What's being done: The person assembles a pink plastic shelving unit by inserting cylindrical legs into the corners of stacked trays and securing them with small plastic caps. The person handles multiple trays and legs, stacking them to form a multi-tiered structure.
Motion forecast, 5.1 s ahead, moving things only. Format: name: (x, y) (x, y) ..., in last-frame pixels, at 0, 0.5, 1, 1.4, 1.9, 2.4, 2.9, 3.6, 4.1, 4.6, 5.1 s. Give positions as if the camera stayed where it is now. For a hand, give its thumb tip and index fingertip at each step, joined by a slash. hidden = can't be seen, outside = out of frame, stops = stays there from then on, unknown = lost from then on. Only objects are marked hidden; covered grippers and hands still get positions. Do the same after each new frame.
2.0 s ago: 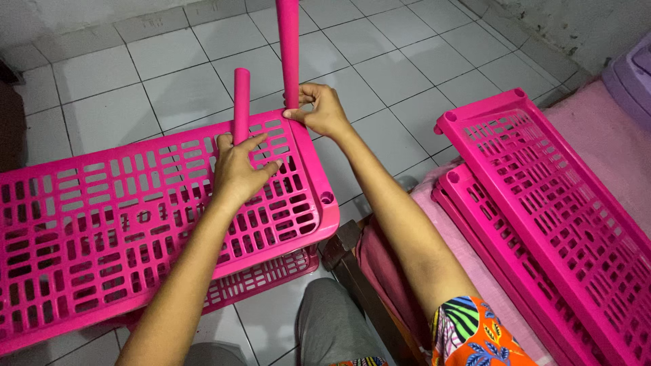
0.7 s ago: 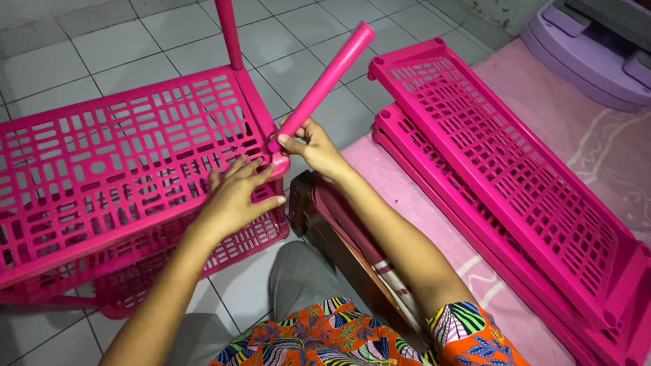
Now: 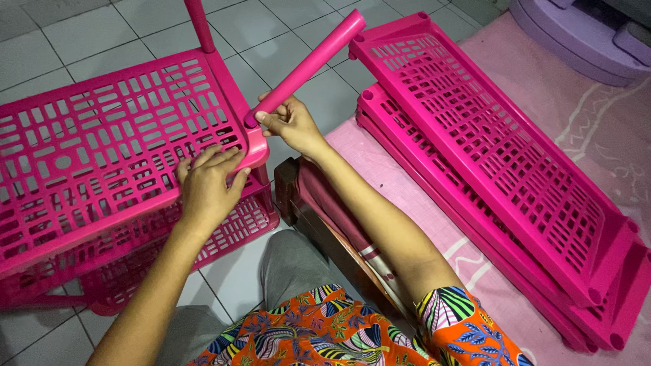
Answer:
pink cylindrical leg: (305, 68) (266, 49) (235, 63) (236, 64) (240, 68) (241, 67) (241, 64) (243, 68) (238, 64) stops
pink slotted tray: (486, 142) (486, 142) (486, 142) (486, 142) (486, 142) (486, 142) (486, 142) (486, 142) (486, 142) (476, 135) (505, 91)
left hand: (248, 172)/(243, 154) (255, 172)/(243, 152) (257, 172)/(244, 153) (259, 174)/(247, 154) (259, 173)/(249, 154) (259, 173)/(250, 154) (258, 172)/(248, 152) (261, 171)/(250, 151) (343, 176)/(345, 163) (401, 167)/(404, 153) (434, 152)/(437, 134)
right hand: (260, 115)/(261, 100) (247, 126)/(252, 109) (246, 137)/(253, 121) (248, 133)/(236, 116) (255, 139)/(244, 123) (254, 137)/(238, 117) (251, 137)/(245, 119) (257, 146)/(264, 105) (433, 158)/(468, 127) (448, 161)/(471, 144) (484, 137)/(512, 119)

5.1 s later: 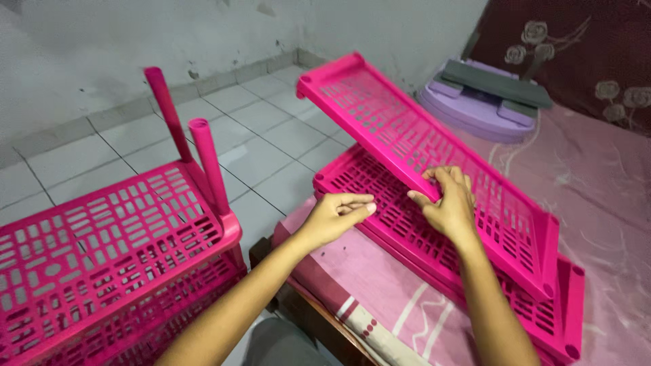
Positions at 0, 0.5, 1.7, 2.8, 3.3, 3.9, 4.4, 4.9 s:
pink slotted tray: (432, 163) (236, 34) outside outside outside outside outside outside
left hand: (371, 211)/(374, 198) (220, 124)/(264, 113) outside outside outside outside outside outside
right hand: (409, 195)/(425, 179) (260, 151)/(274, 116) (198, 107)/(174, 95) (173, 110)/(169, 88) (153, 92)/(158, 67) (110, 81)/(108, 60) (96, 75)/(105, 50) (96, 69)/(95, 46)

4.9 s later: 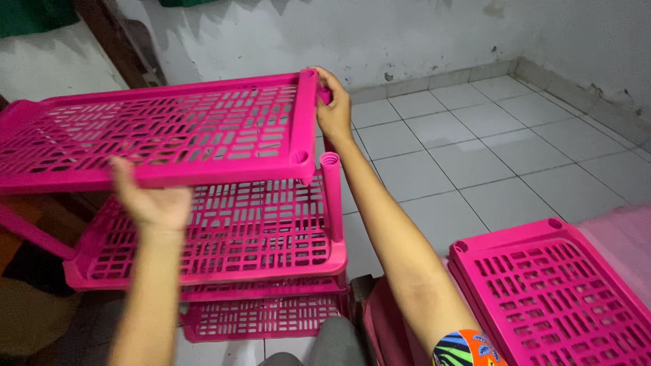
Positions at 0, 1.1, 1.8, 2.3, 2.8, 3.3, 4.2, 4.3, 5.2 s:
pink slotted tray: (142, 130) (130, 128) (139, 122) (142, 126) (144, 126) (146, 125) (157, 123) stops
left hand: (116, 166)/(135, 134) (178, 152)/(192, 126) (188, 149)/(201, 120) (205, 148)/(215, 117) (207, 142)/(221, 117) (203, 144)/(217, 123) (216, 141)/(234, 127) (216, 143)/(234, 129) (222, 141)/(242, 125)
right hand: (305, 90)/(310, 69) (311, 80)/(302, 88) (297, 85)/(297, 79) (307, 87)/(302, 91) (312, 89)/(323, 77) (310, 98)/(311, 65) (309, 93)/(317, 66) (310, 93)/(317, 70) (309, 87)/(323, 66)

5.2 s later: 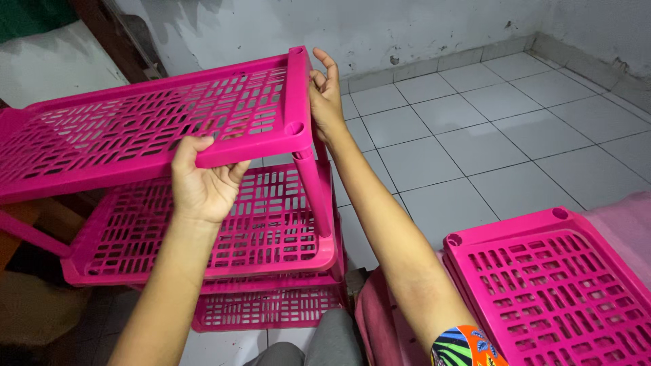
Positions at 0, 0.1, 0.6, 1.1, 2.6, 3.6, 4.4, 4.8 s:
pink cylindrical leg: (315, 194) (315, 194) (315, 194) (315, 194) (323, 203) (318, 192) (319, 205) (309, 221)
pink slotted tray: (137, 123) (138, 122) (138, 125) (137, 127) (144, 129) (136, 132) (129, 137) (129, 137)
left hand: (205, 137)/(226, 118) (201, 136)/(223, 119) (195, 143)/(217, 129) (195, 139)/(224, 128) (274, 122)/(284, 134) (300, 150)/(296, 135) (243, 206)/(243, 191) (156, 252)/(156, 243)
right hand: (299, 74)/(314, 50) (299, 75)/(314, 50) (305, 82)/(307, 64) (314, 83)/(314, 74) (307, 147)/(294, 135) (306, 167)/(306, 138) (328, 166)/(356, 139) (244, 258)/(241, 242)

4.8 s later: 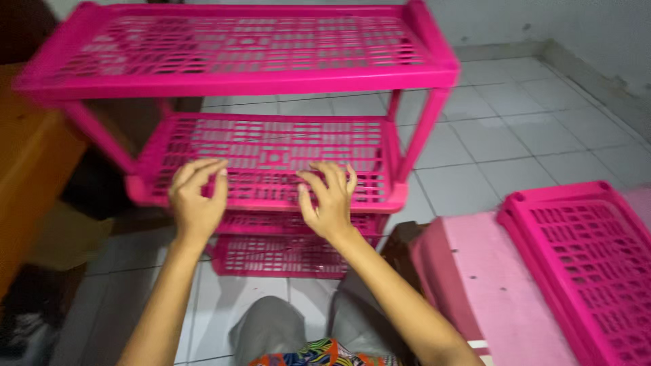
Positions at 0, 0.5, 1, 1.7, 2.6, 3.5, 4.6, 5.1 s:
pink slotted tray: (249, 43) (249, 43) (249, 43) (249, 43) (249, 43) (365, 58) (375, 39) (375, 38)
pink multi-tier shelving unit: (274, 173) (272, 182) (299, 178) (337, 176) (358, 190) (350, 184) stops
left hand: (221, 171)/(222, 162) (148, 194)/(83, 172) (185, 192)/(170, 172) (248, 223)/(237, 197) (266, 192)/(262, 185) (238, 89)/(240, 78) (236, 76)/(242, 69) (240, 76)/(243, 70)
right hand: (299, 190)/(302, 174) (282, 223)/(288, 204) (318, 214)/(322, 199) (381, 198)/(381, 178) (318, 187)/(363, 147) (353, 175)/(329, 158) (324, 163)/(340, 156) (317, 159)/(334, 140)

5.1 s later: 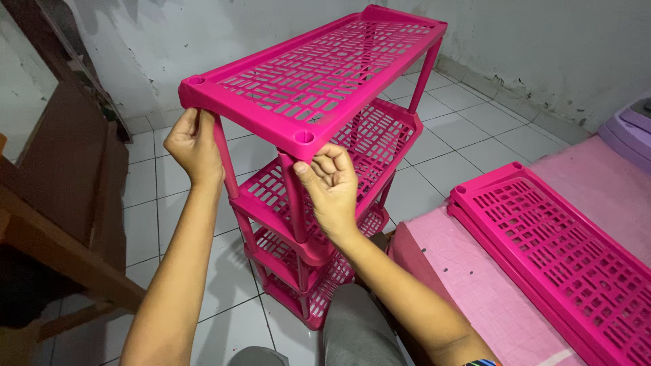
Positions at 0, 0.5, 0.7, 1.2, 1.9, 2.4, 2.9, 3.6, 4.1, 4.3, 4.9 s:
pink slotted tray: (321, 65) (323, 64) (323, 64) (324, 63) (311, 70) (304, 71) (302, 65) (307, 65) (307, 63) (309, 62) (304, 66)
left hand: (208, 107)/(210, 100) (205, 113)/(204, 106) (202, 113)/(201, 107) (185, 92)/(206, 93) (255, 155)/(275, 168) (261, 139)/(268, 139) (247, 129)/(262, 123) (243, 149)/(248, 145) (185, 137)/(164, 92) (188, 130)/(167, 80) (274, 208)/(208, 191)
right hand: (300, 166)/(311, 148) (300, 160)/(312, 143) (300, 161)/(312, 144) (301, 160)/(313, 143) (290, 163)/(290, 129) (283, 161)/(281, 135) (279, 164)/(284, 129) (274, 158)/(265, 145) (280, 154)/(264, 140) (276, 161)/(262, 147) (294, 254)/(293, 211)

